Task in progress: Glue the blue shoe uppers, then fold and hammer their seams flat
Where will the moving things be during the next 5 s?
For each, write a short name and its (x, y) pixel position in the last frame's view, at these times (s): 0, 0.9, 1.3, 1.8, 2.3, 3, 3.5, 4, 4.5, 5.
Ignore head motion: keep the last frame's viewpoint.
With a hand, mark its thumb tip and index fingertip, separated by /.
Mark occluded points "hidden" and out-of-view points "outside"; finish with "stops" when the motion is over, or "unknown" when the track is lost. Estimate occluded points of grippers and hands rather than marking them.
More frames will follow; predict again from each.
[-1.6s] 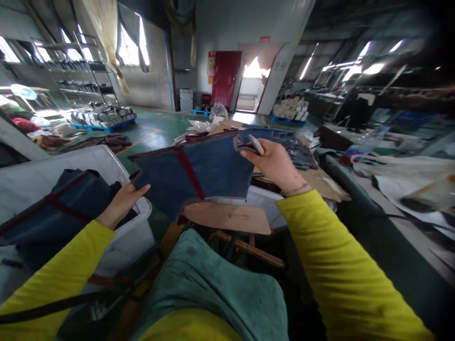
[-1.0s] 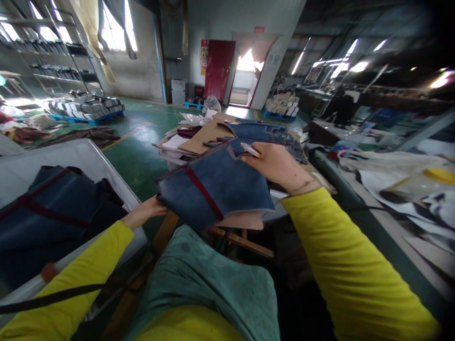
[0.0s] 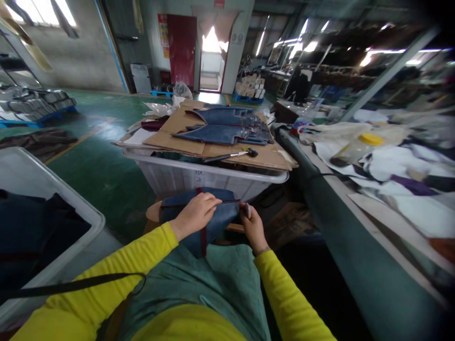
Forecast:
blue shoe upper with red stripes: (200, 216) (203, 212) (201, 209) (200, 207) (197, 207) (197, 206) (197, 212) stops
small white scraper tool: (248, 210) (247, 217) (246, 217) (249, 208) (232, 201) (203, 205) (200, 206) (199, 207) (195, 202) (185, 207)
left hand: (215, 208)/(222, 203) (214, 213)/(218, 207) (222, 210)/(226, 205) (238, 210)/(238, 202) (227, 210)/(229, 202) (198, 214)/(203, 204) (192, 229)/(196, 213) (195, 215)/(197, 208) (194, 215)/(197, 208) (179, 218)/(185, 208)
right hand: (240, 209)/(238, 205) (242, 216)/(237, 208) (243, 218)/(238, 209) (246, 212)/(247, 199) (235, 207)/(231, 199) (206, 213)/(202, 203) (205, 212)/(200, 206) (203, 209)/(199, 208) (200, 207)/(194, 203) (191, 215)/(183, 206)

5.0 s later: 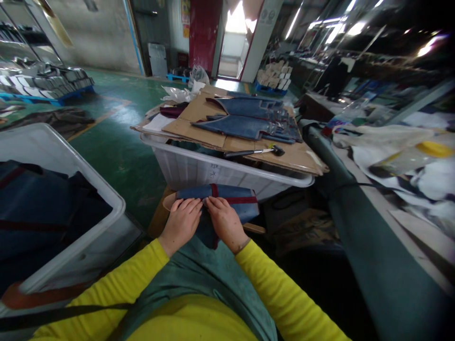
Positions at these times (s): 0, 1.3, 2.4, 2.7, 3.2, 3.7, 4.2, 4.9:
blue shoe upper with red stripes: (215, 206) (220, 206) (221, 209) (220, 211) (220, 212) (222, 212) stops
small black-handled mallet: (255, 152) (255, 152) (204, 179) (158, 206) (173, 212) (199, 198) (208, 207) (232, 200)
small white scraper tool: (205, 202) (221, 203) (230, 208) (231, 209) (233, 214) stops
left hand: (200, 212)/(205, 203) (194, 211)/(197, 205) (195, 195)/(190, 196) (140, 231)/(139, 230) (152, 233)/(154, 232) (181, 221)/(183, 217) (191, 221)/(191, 220) (214, 217)/(211, 212)
right hand: (211, 210)/(203, 200) (229, 213)/(221, 201) (236, 217)/(230, 205) (236, 220)/(229, 207) (238, 223)/(232, 211) stops

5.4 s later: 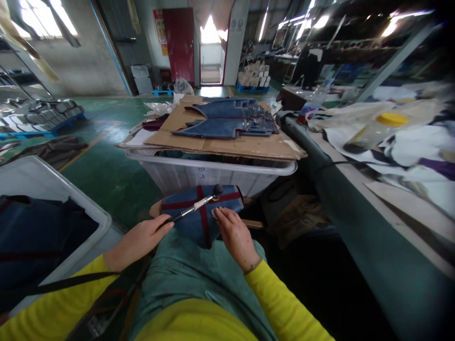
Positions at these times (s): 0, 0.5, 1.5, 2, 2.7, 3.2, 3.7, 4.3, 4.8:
blue shoe upper with red stripes: (203, 211) (203, 209) (202, 207) (203, 205) (50, 212) outside hidden hidden hidden
blue shoe upper with red stripes: (223, 128) (223, 128) (223, 128) (223, 128) (223, 128) (223, 128) (221, 120) (221, 112) (119, 47)
small black-handled mallet: (193, 207) (178, 208) (226, 146) (220, 149) stops
small white scraper tool: (215, 212) (214, 211) (233, 204) (240, 196) (197, 227) (210, 197) (217, 195) (217, 193) (225, 151)
left hand: (172, 224)/(174, 218) (151, 236)/(157, 226) (214, 150)/(213, 149) (205, 222)/(207, 200) (22, 174)/(36, 160) (49, 167)/(51, 157) (207, 140)/(211, 130) (197, 121)/(196, 123) (44, 31)/(53, 39)
right hand: (220, 220)/(214, 209) (219, 221)/(214, 208) (236, 210)/(232, 197) (231, 196)/(229, 198) (196, 231)/(182, 210) (221, 200)/(207, 188) (223, 195)/(216, 188) (224, 194)/(216, 188) (214, 155)/(217, 151)

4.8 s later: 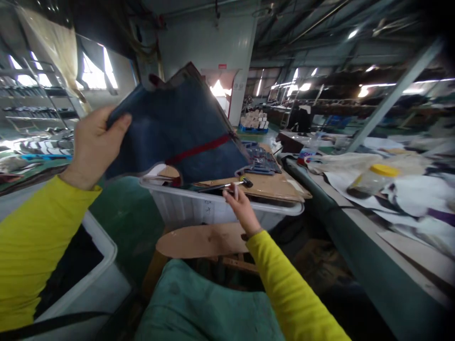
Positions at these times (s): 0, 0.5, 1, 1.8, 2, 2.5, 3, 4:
blue shoe upper with red stripes: (174, 131) (160, 213) (176, 227) (203, 229) (209, 245) (213, 251) (210, 247) (209, 243)
small white scraper tool: (234, 191) (225, 169) (219, 189) (225, 194) (250, 223) (253, 225) (256, 250) (255, 267)
right hand: (224, 195)/(226, 191) (211, 175)/(215, 176) (214, 194)/(218, 194) (227, 198)/(229, 200) (246, 223)/(246, 226) (249, 226)/(246, 223) (254, 250)/(248, 242) (256, 268)/(250, 246)

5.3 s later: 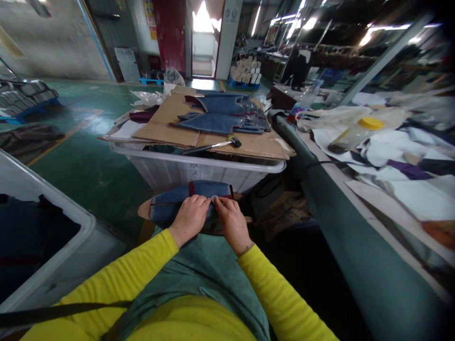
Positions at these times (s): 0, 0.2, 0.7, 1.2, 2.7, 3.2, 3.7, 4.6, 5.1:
small black-handled mallet: (213, 147) (213, 147) (213, 147) (213, 147) (213, 147) (213, 147) (213, 145) (170, 204) (168, 219)
small white scraper tool: (215, 199) (203, 199) (196, 204) (194, 204) (154, 207) (173, 204) (201, 205) (207, 212) (206, 215)
left hand: (208, 208)/(212, 201) (197, 210)/(202, 202) (187, 226)/(192, 210) (189, 213)/(191, 206) (150, 221)/(155, 209) (153, 220)/(160, 209) (195, 156)/(197, 147) (150, 231)/(154, 228) (150, 235)/(154, 236)
right hand: (221, 209)/(212, 197) (210, 211)/(202, 198) (202, 211)/(194, 201) (200, 208)/(194, 205) (161, 214)/(154, 205) (179, 211)/(170, 204) (207, 212)/(198, 202) (212, 220)/(204, 210) (212, 223)/(206, 212)

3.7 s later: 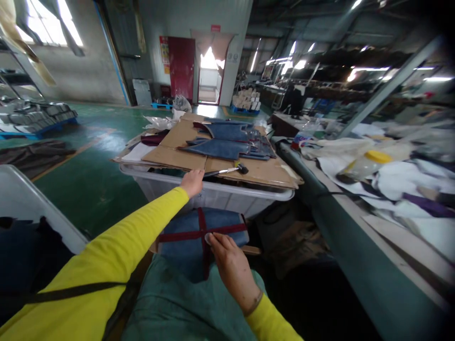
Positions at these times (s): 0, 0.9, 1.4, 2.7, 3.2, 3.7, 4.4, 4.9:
blue shoe upper with red stripes: (202, 239) (205, 247) (204, 249) (201, 246) (198, 248) (204, 247) (204, 241) (130, 232)
small black-handled mallet: (220, 171) (175, 236) (173, 254) (210, 242) (132, 266) (164, 207) (199, 166) (199, 166)
small white scraper tool: (208, 239) (215, 248) (215, 252) (214, 251) (212, 250) (227, 245) (243, 222) outside
left hand: (202, 182)/(205, 173) (153, 272)/(157, 266) (152, 277)/(156, 276) (190, 263)/(186, 266) (105, 303)/(109, 301) (148, 228)/(148, 226) (211, 241)/(214, 219) (81, 231)/(91, 217)
right hand: (215, 248)/(205, 235) (221, 259)/(212, 245) (221, 262)/(214, 248) (221, 263)/(214, 248) (220, 261)/(213, 246) (225, 253)/(225, 233) (240, 225)/(239, 228) (162, 316)/(119, 296)

